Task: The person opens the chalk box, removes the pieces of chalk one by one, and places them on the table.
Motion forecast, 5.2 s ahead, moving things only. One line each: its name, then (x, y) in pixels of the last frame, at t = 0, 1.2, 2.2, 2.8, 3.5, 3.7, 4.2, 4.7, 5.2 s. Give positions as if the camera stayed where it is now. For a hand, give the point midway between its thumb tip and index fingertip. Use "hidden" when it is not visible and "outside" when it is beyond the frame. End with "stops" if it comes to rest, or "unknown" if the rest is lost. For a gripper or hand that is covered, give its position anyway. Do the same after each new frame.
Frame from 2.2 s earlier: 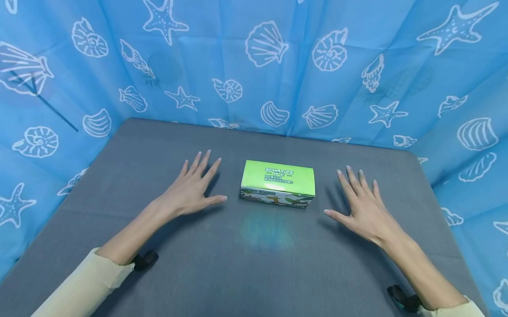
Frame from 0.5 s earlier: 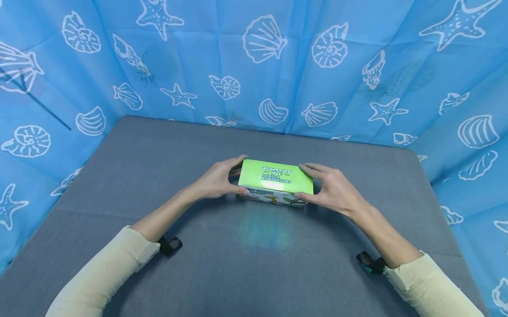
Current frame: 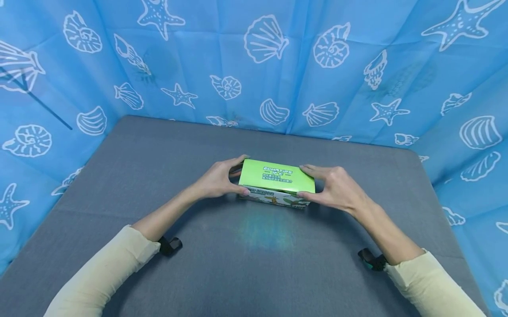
right hand: (305, 181) (309, 175) (326, 169) (321, 168) (316, 173) (315, 173) stops

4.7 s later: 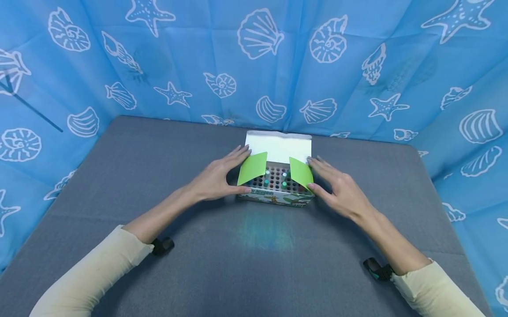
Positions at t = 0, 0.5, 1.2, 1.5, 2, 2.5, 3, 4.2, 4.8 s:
left hand: (256, 169) (258, 166) (254, 162) (248, 158) (241, 160) (233, 165) (232, 171) (248, 175) (250, 170)
right hand: (313, 172) (311, 175) (319, 169) (324, 168) (333, 167) (339, 175) (339, 183) (320, 186) (324, 176)

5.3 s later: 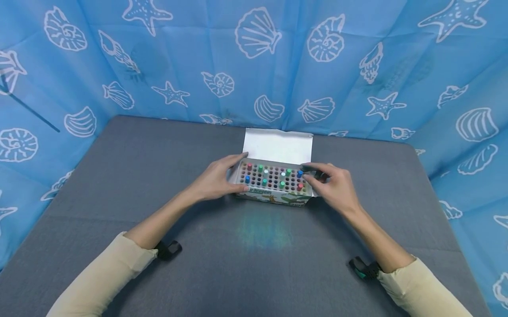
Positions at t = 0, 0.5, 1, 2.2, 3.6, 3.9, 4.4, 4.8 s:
blue chalk stick: (300, 173) (299, 172) (299, 171) (299, 167) (282, 185) (271, 198) (258, 220) (256, 226)
right hand: (309, 172) (305, 172) (304, 170) (305, 162) (291, 175) (280, 187) (264, 206) (261, 212)

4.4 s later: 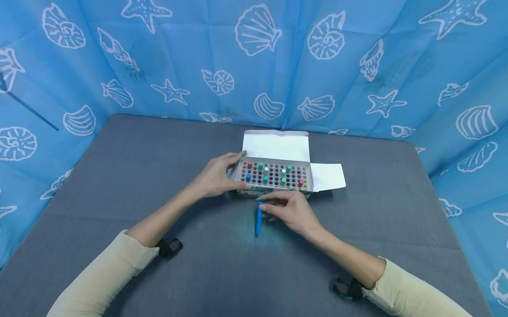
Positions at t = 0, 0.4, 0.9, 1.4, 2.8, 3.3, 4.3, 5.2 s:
blue chalk stick: (259, 218) (256, 225) (259, 229) stops
right hand: (265, 204) (262, 210) (263, 213) (264, 212) (303, 177) (309, 178) (302, 181) (307, 173)

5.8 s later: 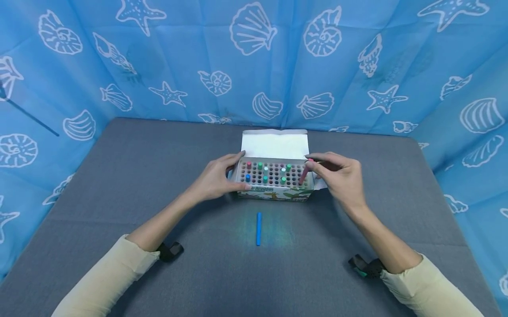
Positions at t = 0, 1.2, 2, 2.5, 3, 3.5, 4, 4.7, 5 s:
red chalk stick: (306, 172) (270, 218) (264, 228) stops
right hand: (312, 161) (277, 202) (271, 213) (271, 216) (277, 206) (288, 184) (297, 165) (293, 168) (292, 168)

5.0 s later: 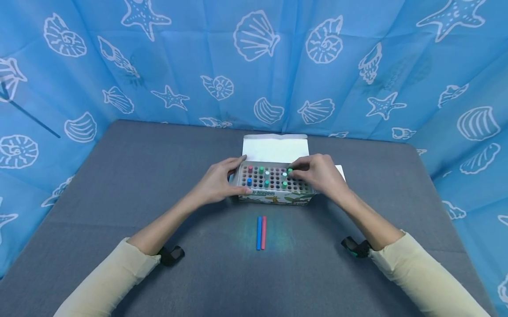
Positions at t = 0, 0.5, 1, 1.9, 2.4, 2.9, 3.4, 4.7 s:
green chalk stick: (290, 172) (290, 168) (291, 167) (288, 188) (278, 213) (272, 226) (269, 231) (268, 233)
right hand: (293, 172) (295, 168) (297, 162) (296, 175) (284, 199) (277, 211) (276, 217) (281, 202)

